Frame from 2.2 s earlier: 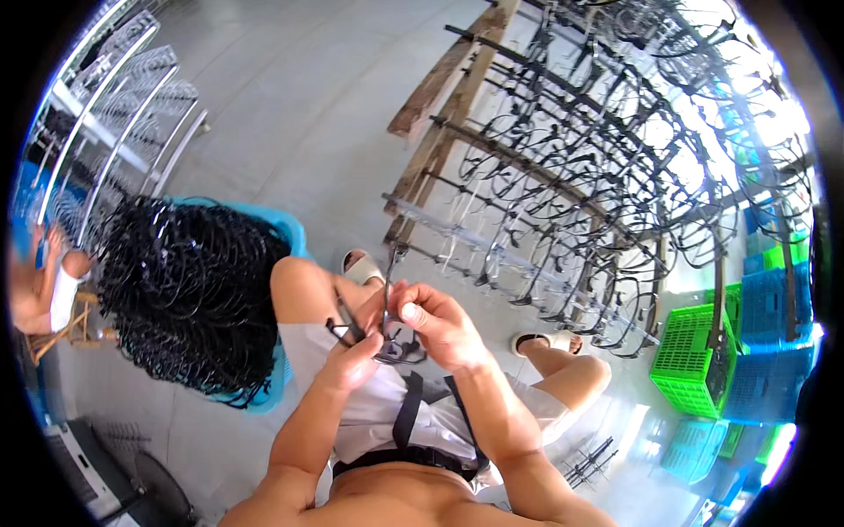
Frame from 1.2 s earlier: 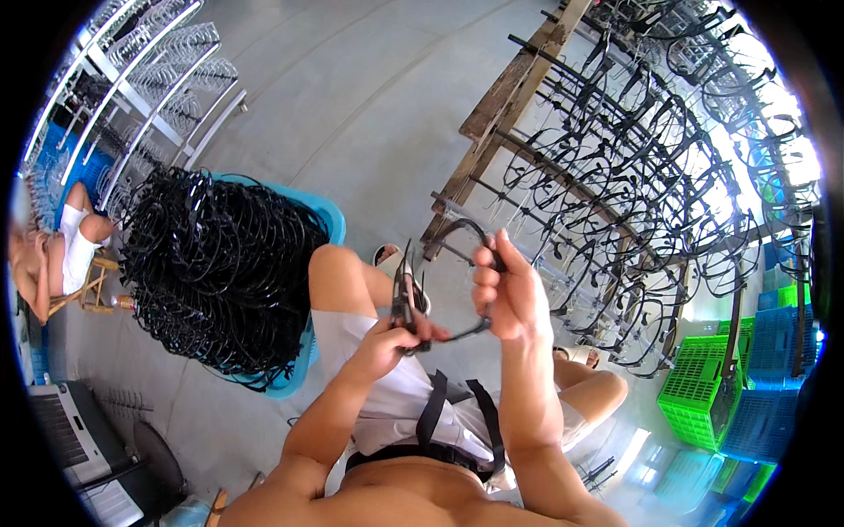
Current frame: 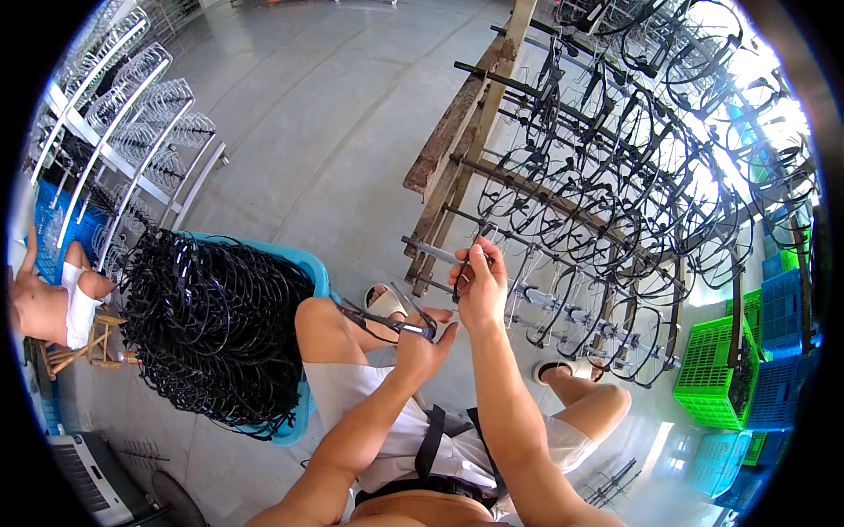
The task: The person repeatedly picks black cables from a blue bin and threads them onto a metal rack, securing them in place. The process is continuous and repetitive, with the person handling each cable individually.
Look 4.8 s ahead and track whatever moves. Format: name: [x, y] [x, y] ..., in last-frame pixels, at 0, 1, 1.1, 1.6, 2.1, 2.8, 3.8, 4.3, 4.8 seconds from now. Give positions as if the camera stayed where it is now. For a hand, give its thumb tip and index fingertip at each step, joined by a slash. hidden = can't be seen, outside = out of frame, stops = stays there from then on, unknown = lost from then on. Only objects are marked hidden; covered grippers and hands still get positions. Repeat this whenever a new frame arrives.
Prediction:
black plastic eyeglass frame: [464, 270] [467, 262] [469, 262] [466, 276] [460, 282] [458, 289] [472, 285] stops
black plastic eyeglass frame: hidden hidden hidden hidden hidden hidden [401, 306] [419, 381] [539, 298]
black plastic eyeglass frame: [393, 323] [390, 315] [391, 316] [406, 291] [413, 284] [398, 301] [369, 383] [391, 363] [393, 295]
left hand: [455, 327]/[449, 321] [455, 313]/[451, 310] [456, 313]/[452, 310] [464, 312]/[456, 292] [469, 308]/[467, 302] [450, 305]/[457, 298] [392, 383]/[398, 348] [412, 369]/[440, 352] [462, 310]/[455, 276]
right hand: [479, 247]/[477, 241] [475, 243]/[474, 238] [476, 246]/[476, 239] [481, 254]/[479, 244] [483, 256]/[482, 245] [486, 249]/[484, 242] [427, 359]/[407, 352] [426, 397]/[428, 403] [568, 278]/[555, 275]

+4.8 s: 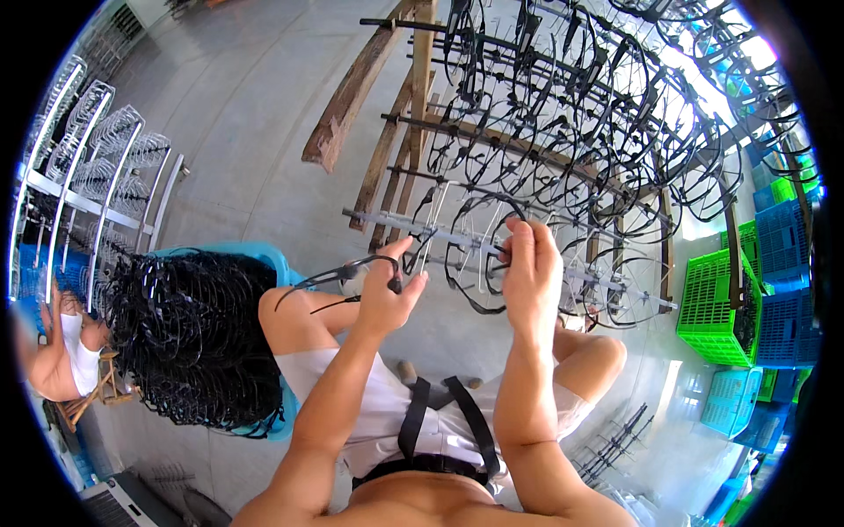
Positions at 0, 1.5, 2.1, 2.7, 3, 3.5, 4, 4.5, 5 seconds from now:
black plastic eyeglass frame: [493, 253] [454, 237] [454, 239] [454, 237] [455, 239] [459, 241] stops
black plastic eyeglass frame: [346, 273] [342, 278] [346, 277] [351, 272] [353, 268] [339, 320] [567, 280] [502, 249] [501, 250]
left hand: [420, 276]/[407, 242] [428, 279]/[423, 266] [431, 277]/[428, 270] [432, 267]/[434, 264] [430, 265]/[433, 264] [422, 339]/[427, 310] [466, 322]/[467, 293] [476, 296]/[477, 288] [476, 295]/[480, 286]
right hand: [522, 227]/[509, 226] [465, 215]/[451, 220] [463, 224]/[451, 217] [464, 228]/[455, 214] [462, 233]/[453, 217] [402, 334]/[402, 311] [605, 279]/[586, 284] [515, 236]/[507, 240] [515, 237]/[507, 241]

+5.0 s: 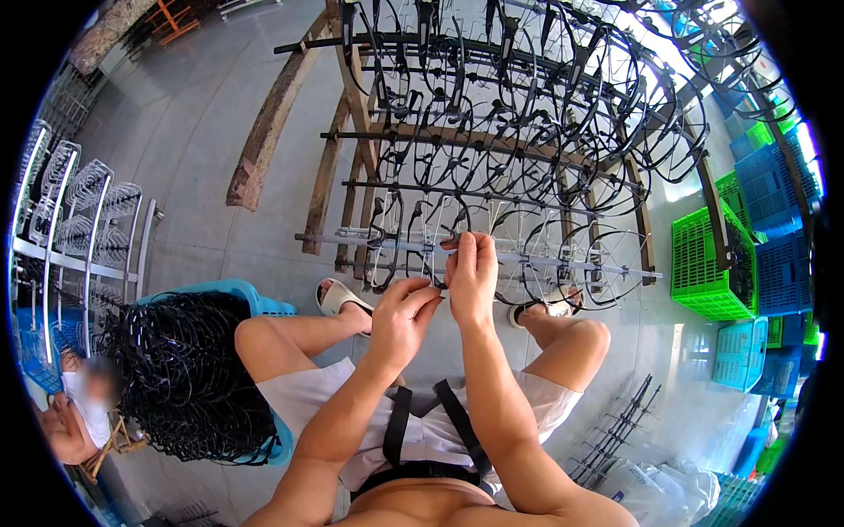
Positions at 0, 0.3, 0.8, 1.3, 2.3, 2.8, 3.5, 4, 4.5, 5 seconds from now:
black plastic eyeglass frame: hidden hidden hidden hidden hidden hidden [414, 327] [527, 253] [504, 255] [500, 252]
bunch of black eyeglass frames: hidden hidden hidden hidden [162, 375] [181, 388] [351, 390] [415, 362] [420, 345] [427, 330]
left hand: [435, 300]/[436, 291] [435, 299]/[430, 287] [443, 288]/[444, 276] [231, 347]/[192, 341] [176, 386]/[140, 365] [148, 399]/[150, 381] [328, 379]/[342, 368] [483, 320]/[487, 303] [484, 307]/[484, 300] [490, 288]/[479, 277]
right hand: [465, 234]/[459, 240] [467, 248]/[457, 253] [466, 250]/[458, 244] [396, 321]/[391, 296] [161, 363]/[163, 364] [172, 346]/[167, 359] [451, 350]/[430, 349] [528, 262]/[520, 253] [515, 240]/[502, 237] [505, 278]/[497, 259]

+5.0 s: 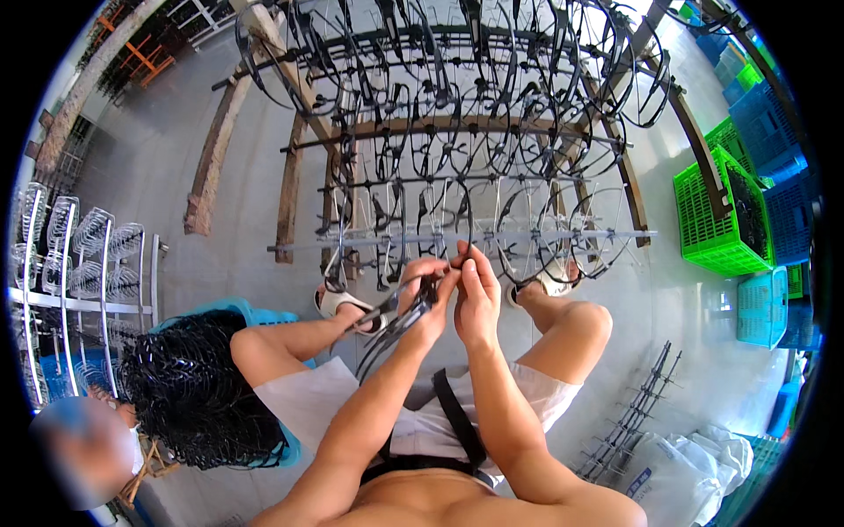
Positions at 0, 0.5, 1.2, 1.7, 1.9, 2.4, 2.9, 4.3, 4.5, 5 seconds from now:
black plastic eyeglass frame: hidden hidden [395, 303] [544, 237] [516, 229] [519, 232] hidden [552, 238] stops
black plastic eyeglass frame: hidden hidden hidden hidden hidden hidden hidden [580, 232] [568, 237] [560, 233]
bunch of black eyeglass frames: [396, 323] [389, 317] [392, 369] [442, 336] [439, 331] [437, 333] [437, 329] [482, 342] [490, 351] [485, 334]
left hand: [457, 273]/[442, 264] [457, 278]/[454, 267] [348, 346]/[372, 326] [508, 297]/[509, 273] [508, 290]/[507, 280] [504, 287]/[504, 279] [506, 278]/[506, 274] [542, 292]/[542, 268] [549, 301]/[554, 282] [550, 289]/[555, 280]
right hand: [470, 261]/[461, 243] [469, 273]/[476, 250] [444, 337]/[433, 333] [557, 233]/[543, 216] [532, 228]/[517, 216] [530, 242]/[517, 226] [521, 273]/[524, 253] [606, 228]/[597, 222] [575, 226]/[568, 222] [571, 224]/[561, 215]

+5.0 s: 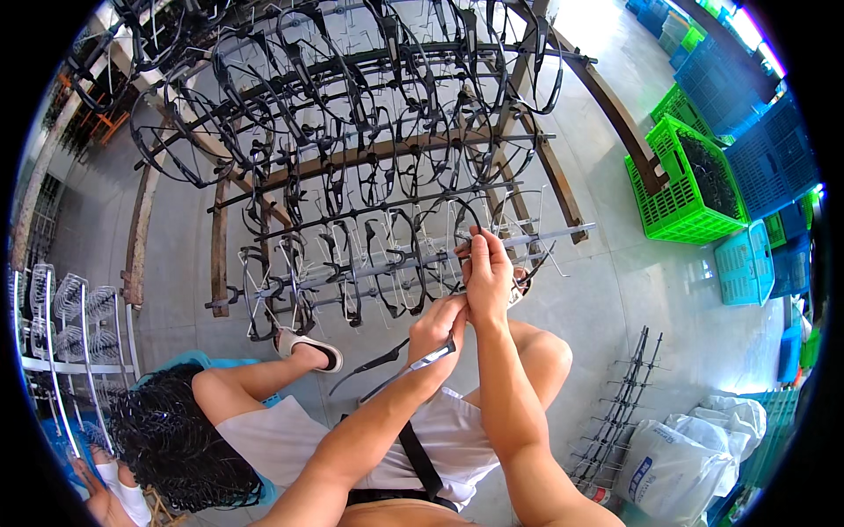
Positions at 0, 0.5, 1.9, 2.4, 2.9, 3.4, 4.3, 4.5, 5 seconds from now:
black plastic eyeglass frame: [467, 248] [468, 248] hidden hidden [457, 263] [457, 263] [457, 263] [457, 263] hidden
bunch of black eyeglass frames: [398, 364] [397, 363] [412, 308] [504, 272] [576, 241] [519, 234] [515, 241] [523, 247] hidden
left hand: [464, 308]/[466, 299] [463, 309]/[466, 300] [469, 302]/[473, 290] [545, 309]/[534, 299] [520, 290]/[510, 260] [514, 290]/[513, 279] [516, 284]/[513, 280] [523, 284]/[521, 277] [519, 340]/[514, 318]
right hand: [479, 236]/[470, 228] [481, 239]/[470, 227] [478, 336]/[486, 310] [582, 320]/[562, 310] [612, 255]/[595, 257] [532, 224]/[519, 232] [529, 266]/[517, 256] [533, 280]/[527, 263] [554, 267]/[561, 246]

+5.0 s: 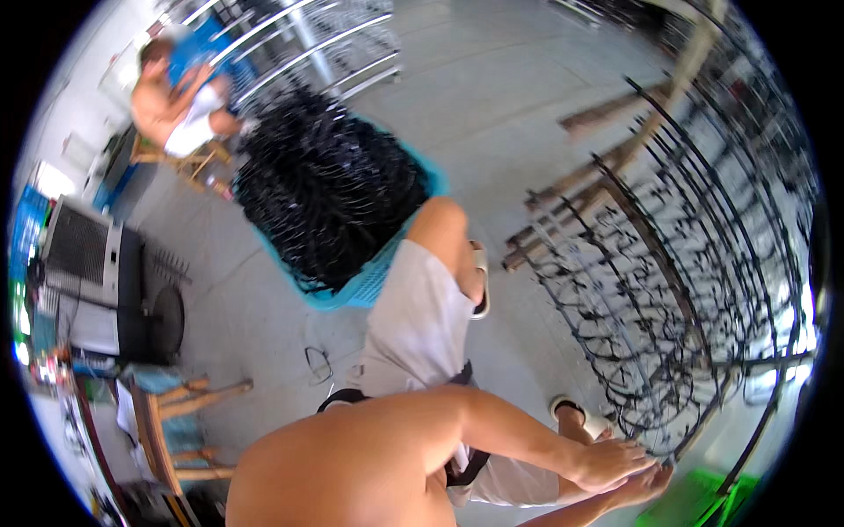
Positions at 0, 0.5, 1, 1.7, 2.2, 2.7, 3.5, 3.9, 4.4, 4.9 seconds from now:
grey metal rod with wire pegs: [600, 356] [600, 356] [600, 356] [600, 356] [600, 356] [600, 356] [600, 356] [600, 356] [596, 324] [620, 351]
bunch of black eyeglass frames: hidden hidden [314, 125] [370, 200] [494, 316] [594, 445] [608, 439] [605, 442] [481, 277] [498, 213]
black plastic eyeglass frame: hidden hidden hidden hidden [550, 321] [667, 466] [658, 436] [660, 432] [653, 440] [675, 466]
left hand: [625, 470]/[638, 458] [330, 151]/[306, 121] [313, 145]/[307, 138] [300, 191]/[303, 181] [524, 292]/[544, 301] [620, 467]/[639, 458] [648, 443]/[658, 430] [646, 447]/[655, 434] [550, 269]/[551, 262] [537, 211]/[544, 205]
right hand: [659, 458]/[669, 454] [458, 331]/[461, 315] [361, 242]/[364, 227] [380, 201]/[384, 185] [556, 363]/[544, 340] [680, 491]/[673, 486] [660, 467]/[666, 455] [657, 463]/[664, 457] [654, 464]/[675, 453] [671, 490]/[676, 489]

